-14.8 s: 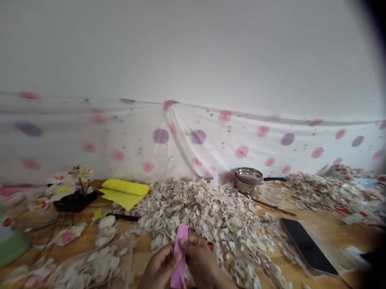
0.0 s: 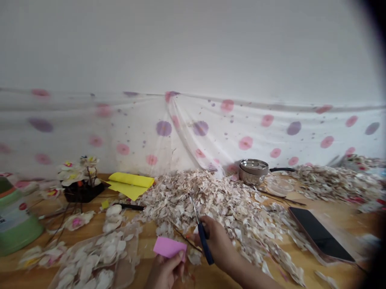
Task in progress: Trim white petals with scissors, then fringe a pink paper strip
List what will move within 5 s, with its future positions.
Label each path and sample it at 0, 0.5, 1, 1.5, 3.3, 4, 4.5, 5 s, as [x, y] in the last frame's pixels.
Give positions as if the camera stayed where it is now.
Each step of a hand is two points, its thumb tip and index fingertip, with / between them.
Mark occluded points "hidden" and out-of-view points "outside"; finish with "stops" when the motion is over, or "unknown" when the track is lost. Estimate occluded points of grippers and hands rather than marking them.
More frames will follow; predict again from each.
pink paper strip: [170, 248] [175, 251] [185, 269] [191, 268] [164, 235] stops
blue-handled scissors: [200, 229] [201, 239] [202, 238] [207, 229] [185, 274] stops
left hand: [185, 250]/[180, 254] [182, 244]/[188, 245] [187, 252]/[186, 262] [195, 258]/[192, 266] [169, 234]/[166, 231] [169, 231]/[166, 232] [170, 233]/[168, 235] [170, 233]/[168, 237]
right hand: [189, 236]/[196, 229] [185, 259]/[195, 239] [198, 257]/[197, 236] [201, 242]/[201, 226] outside outside outside outside

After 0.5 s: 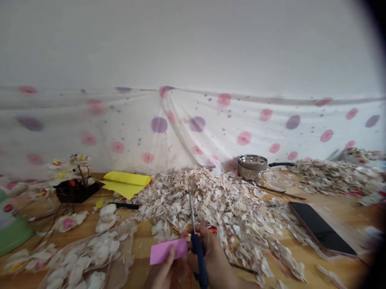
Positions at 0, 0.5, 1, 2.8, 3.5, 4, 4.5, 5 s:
pink paper strip: [169, 251] [179, 270] [185, 268] [156, 234] stops
blue-handled scissors: [195, 237] [197, 236] [202, 227] [179, 275] [181, 278] [182, 277] [182, 277] [177, 276]
left hand: [177, 243]/[183, 244] [181, 251]/[180, 262] [189, 257]/[187, 266] [162, 233]/[159, 230] [161, 230]/[160, 231] [162, 232]/[161, 234] [163, 232]/[161, 236] [161, 231]/[160, 231]
right hand: [178, 259]/[190, 237] [193, 257]/[192, 234] [196, 241]/[196, 224] outside outside outside outside outside

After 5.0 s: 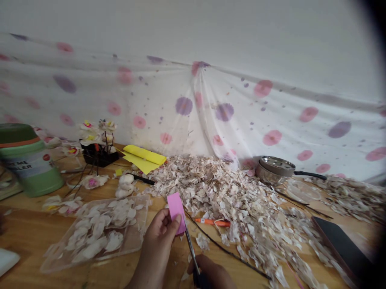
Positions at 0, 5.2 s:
pink paper strip: [177, 213] [188, 236]
blue-handled scissors: [194, 259] [207, 252]
left hand: [183, 212]/[179, 211] [194, 225]/[190, 232]
right hand: [188, 282]/[188, 275] [204, 258]/[197, 256]

